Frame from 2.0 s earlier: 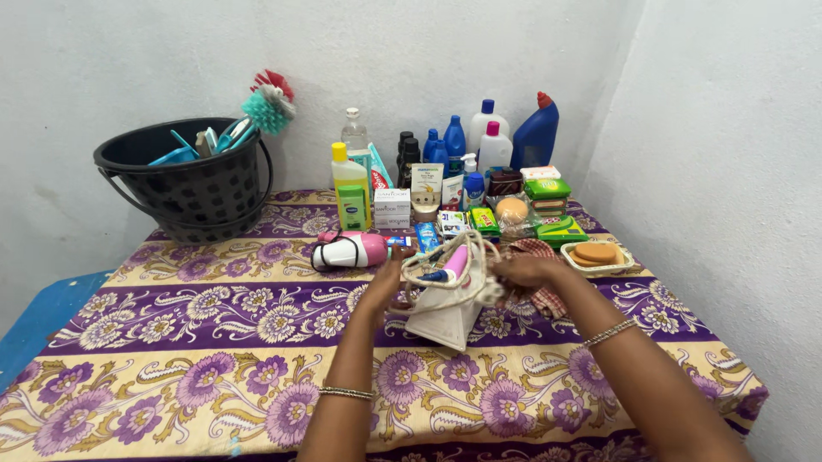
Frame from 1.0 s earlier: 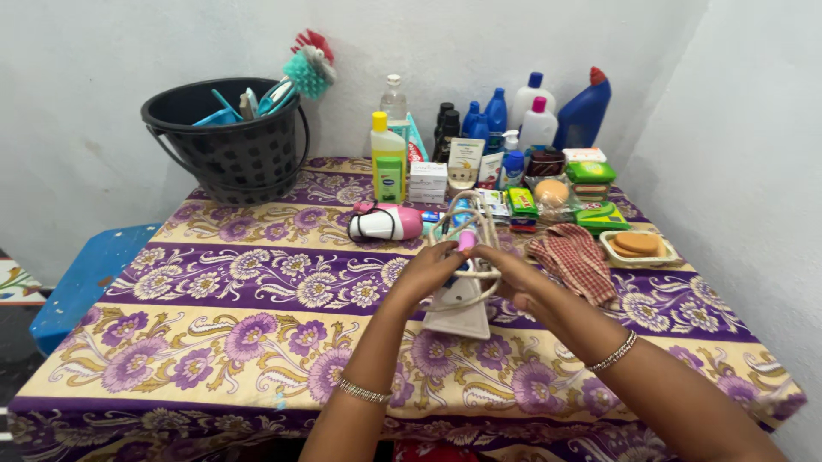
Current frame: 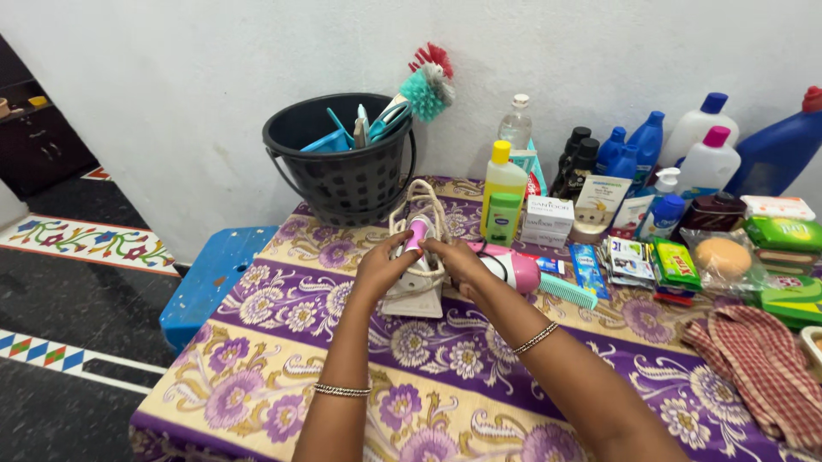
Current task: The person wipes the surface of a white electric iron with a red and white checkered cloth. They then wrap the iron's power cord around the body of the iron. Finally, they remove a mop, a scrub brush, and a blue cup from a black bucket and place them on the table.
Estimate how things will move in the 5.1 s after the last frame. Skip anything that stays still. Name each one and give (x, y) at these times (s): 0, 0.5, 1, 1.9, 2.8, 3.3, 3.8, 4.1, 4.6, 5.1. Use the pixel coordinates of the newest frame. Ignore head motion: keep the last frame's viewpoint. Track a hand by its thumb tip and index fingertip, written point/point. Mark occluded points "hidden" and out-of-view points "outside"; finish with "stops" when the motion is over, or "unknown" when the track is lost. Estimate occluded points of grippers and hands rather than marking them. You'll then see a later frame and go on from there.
white and pink electric iron with cord: (416, 263) (423, 245) (420, 244) (447, 190) stops
red and white checkered cloth: (760, 366) (760, 366) (760, 366) (760, 366) (711, 330) (621, 373) (657, 316) (650, 336) stops
black plastic bucket: (343, 159) (343, 159) (343, 159) (343, 159) (343, 159) (343, 159) (343, 159) (343, 159) (349, 155) (335, 211)
left hand: (419, 251)/(409, 232) (405, 230)/(395, 222) (377, 238)/(396, 234) (436, 274)/(421, 243) (492, 336)/(459, 317) (609, 352)/(597, 351) (413, 287)/(413, 284) (360, 265)/(363, 260) (327, 240)/(335, 237) (222, 174)/(235, 189)
right hand: (423, 242)/(418, 247) (437, 233)/(460, 219) (409, 291)/(396, 251) (445, 212)/(427, 188) (717, 358)/(712, 327) (628, 356)/(618, 318) (540, 299)/(543, 279) (399, 212)/(414, 202) (362, 176)/(369, 180) (408, 223)/(407, 229)

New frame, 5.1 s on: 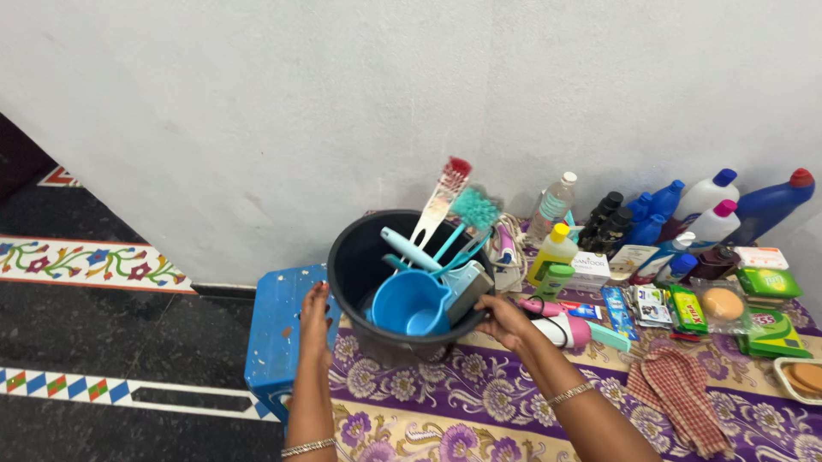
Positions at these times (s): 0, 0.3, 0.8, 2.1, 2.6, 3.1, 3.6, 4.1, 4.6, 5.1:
black plastic bucket: (408, 285) (428, 321) (428, 365) (343, 352) (339, 343) (332, 346) (316, 353) (305, 362) (316, 365) (319, 345)
blue plastic mug: (411, 305) (411, 305) (411, 305) (492, 396) (534, 426) (603, 417) stops
white toilet brush with red bristles: (432, 218) (432, 218) (432, 218) (432, 218) (432, 218) (432, 218) (432, 218) (423, 364) (434, 377) (387, 335)
teal round-head toilet brush: (451, 239) (451, 239) (451, 239) (451, 239) (451, 239) (451, 239) (451, 239) (436, 385) (432, 393) (448, 384)
pale blue wide-handled squeegee: (437, 267) (437, 267) (437, 267) (437, 267) (437, 267) (437, 267) (437, 267) (361, 338) (369, 338) (382, 320)
teal loop-handled squeegee: (450, 264) (450, 264) (450, 264) (450, 264) (450, 264) (450, 264) (450, 264) (358, 358) (364, 357) (380, 343)
left hand: (324, 285)/(323, 283) (353, 318)/(344, 280) (391, 366)/(372, 320) (329, 359)/(324, 314) (329, 356)/(317, 312) (329, 360)/(321, 314) (325, 366)/(315, 319) (327, 368)/(315, 329) (336, 374)/(329, 330) (319, 363)/(298, 321)
right hand: (480, 297)/(478, 301) (499, 326)/(492, 307) (465, 365)/(465, 337) (530, 379)/(536, 356) (571, 398)/(574, 377) (653, 410)/(657, 394) (445, 349)/(463, 315) (400, 359)/(411, 325) (378, 339)/(389, 322) (400, 324)/(405, 299)

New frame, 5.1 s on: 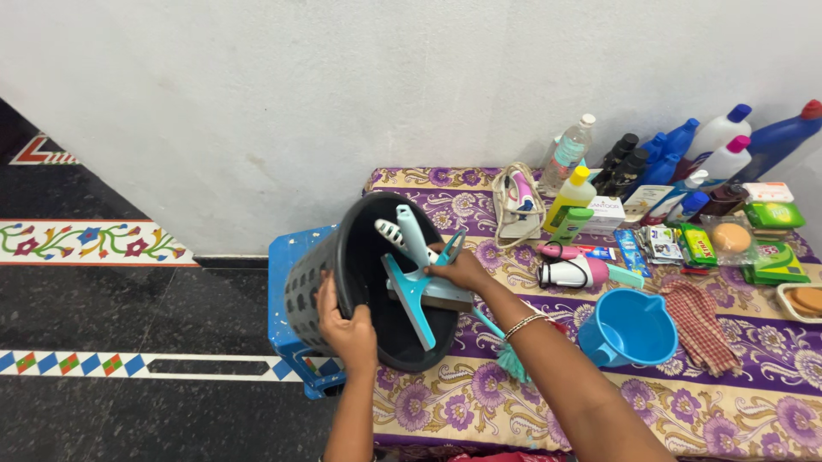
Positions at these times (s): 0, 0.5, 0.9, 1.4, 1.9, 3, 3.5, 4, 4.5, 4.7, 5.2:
black plastic bucket: (372, 282) (374, 273) (403, 239) (431, 188) (436, 176) (342, 195) (283, 268) (295, 279) stops
white toilet brush with red bristles: (443, 267) (505, 249) (575, 232) (622, 222) (627, 226) (591, 230) (551, 244) (526, 254) (466, 258) (446, 279) (453, 307)
teal round-head toilet brush: (485, 322) (518, 316) (545, 302) (568, 304) (568, 299) (547, 301) (531, 316) (523, 321) (497, 326) (483, 333) (463, 338)
pale blue wide-handled squeegee: (425, 261) (499, 243) (579, 225) (620, 239) (623, 246) (594, 236) (550, 247) (528, 259) (468, 265) (434, 279) (406, 299)
teal loop-handled squeegee: (416, 287) (470, 276) (528, 243) (559, 252) (564, 253) (533, 248) (501, 266) (484, 282) (443, 299) (426, 319) (415, 337)
left hand: (361, 308)/(337, 269) (337, 305)/(308, 266) (351, 268)/(325, 233) (389, 208)/(366, 184) (400, 199)/(377, 182) (340, 247)/(348, 243) (300, 297)/(309, 298) (303, 316)/(310, 331) (425, 284)/(387, 246) (424, 289)/(382, 254) (403, 334)/(371, 305)
right hand: (427, 273)/(428, 250) (495, 259)/(498, 243) (560, 240)/(566, 230) (596, 253)/(603, 241) (599, 259)/(606, 248) (571, 248)/(575, 239) (535, 262)/(541, 253) (516, 275)/(518, 266) (463, 284)/(466, 263) (434, 297)/(436, 267) (411, 316)/(409, 296)

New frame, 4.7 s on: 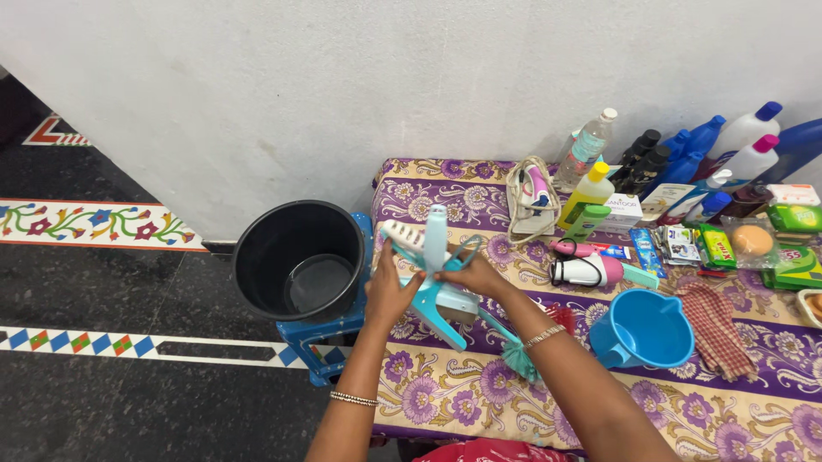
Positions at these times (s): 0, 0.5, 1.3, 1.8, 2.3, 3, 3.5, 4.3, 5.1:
blue plastic mug: (645, 330) (645, 330) (645, 330) (647, 326) (660, 317) (551, 210) (477, 164) (487, 156) (493, 157)
white toilet brush with red bristles: (450, 262) (457, 292) stops
teal round-head toilet brush: (485, 316) (466, 322) stops
pale blue wide-handled squeegee: (438, 263) (410, 284) stops
teal loop-handled squeegee: (429, 303) (418, 320) (409, 345) (420, 351) stops
left hand: (428, 272)/(386, 236) (406, 318)/(374, 288) (430, 332)/(414, 299) (549, 315)/(549, 282) (616, 339)/(613, 339) (520, 249)/(504, 247) (468, 201)/(465, 196) (478, 198)/(470, 190) (444, 257)/(444, 245)
right hand: (437, 280)/(440, 251) (414, 300)/(412, 281) (470, 302)/(474, 282) (647, 309)/(651, 296) (681, 332)/(688, 313) (578, 244)/(582, 216) (486, 191)/(493, 189) (486, 195)/(496, 187) (475, 269)/(468, 264)

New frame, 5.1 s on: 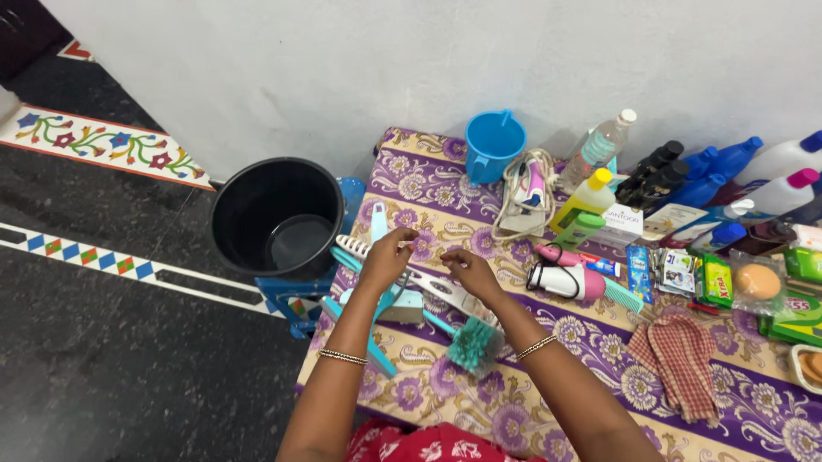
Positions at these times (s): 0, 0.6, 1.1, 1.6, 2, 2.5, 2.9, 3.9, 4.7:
white toilet brush with red bristles: (424, 278) (424, 278) (426, 295) (443, 295) (437, 281) (308, 197) (214, 231) (220, 264) (220, 264)
teal round-head toilet brush: (424, 314) (424, 314) (424, 314) (424, 314) (424, 314) (424, 314) (424, 314) (424, 314) (411, 304)
pale blue wide-handled squeegee: (385, 272) (385, 272) (385, 272) (386, 276) (395, 275) (408, 268) (398, 268) (403, 273) (484, 254)
left hand: (413, 246)/(415, 234) (369, 267)/(375, 257) (354, 261)/(364, 247) (372, 272)/(379, 260) (372, 255)/(382, 246) (253, 231)/(258, 216) (181, 276)/(173, 275) (315, 257)/(321, 245) (383, 285)/(389, 280)
right hand: (448, 264)/(443, 257) (424, 271)/(422, 262) (407, 308)/(409, 300) (388, 271)/(403, 245) (393, 266)/(407, 257) (413, 254)/(432, 241) (335, 246)/(337, 226) (404, 269)/(425, 249) (489, 259)/(496, 251)

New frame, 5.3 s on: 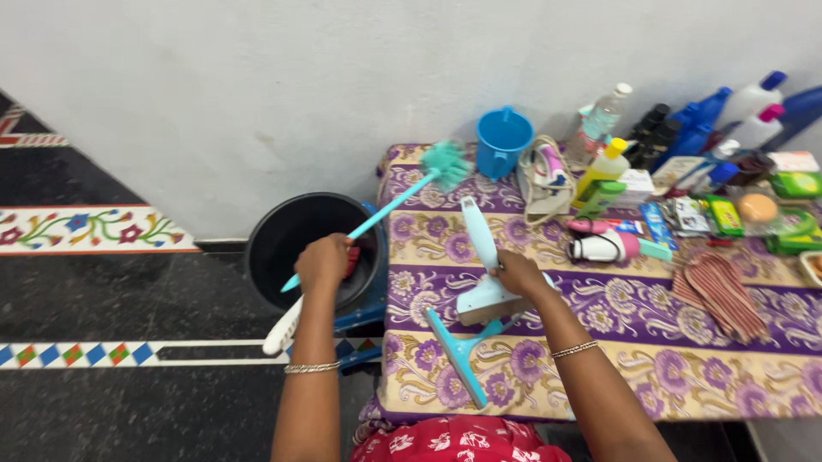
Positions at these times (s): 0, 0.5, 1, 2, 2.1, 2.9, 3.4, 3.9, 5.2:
black plastic bucket: (315, 254) (315, 254) (313, 253) (327, 203) (348, 185) (426, 171) (427, 163) stops
teal round-head toilet brush: (383, 213) (250, 285) (284, 278) (392, 190) stops
pale blue wide-handled squeegee: (492, 269) (471, 289) (473, 289) (473, 289) (473, 289) (473, 289) (473, 289) (482, 283) (521, 273)
teal loop-handled squeegee: (464, 349) (464, 349) (464, 349) (464, 349) (464, 349) (464, 349) (464, 349) (466, 351) (604, 331)
left hand: (344, 241)/(345, 242) (240, 305)/(239, 308) (278, 299)/(279, 297) (294, 258)/(302, 266) (310, 241)/(319, 245) (379, 200)/(382, 196) (438, 285)/(441, 275) (479, 336)/(485, 302) (484, 225)/(496, 240)
right hand: (491, 272)/(493, 262) (452, 264)/(455, 246) (355, 278)/(360, 278) (389, 239)/(392, 231) (407, 227)/(409, 218) (468, 198)/(472, 194) (478, 259)/(476, 260) (493, 354)/(482, 341) (613, 342)/(603, 328)

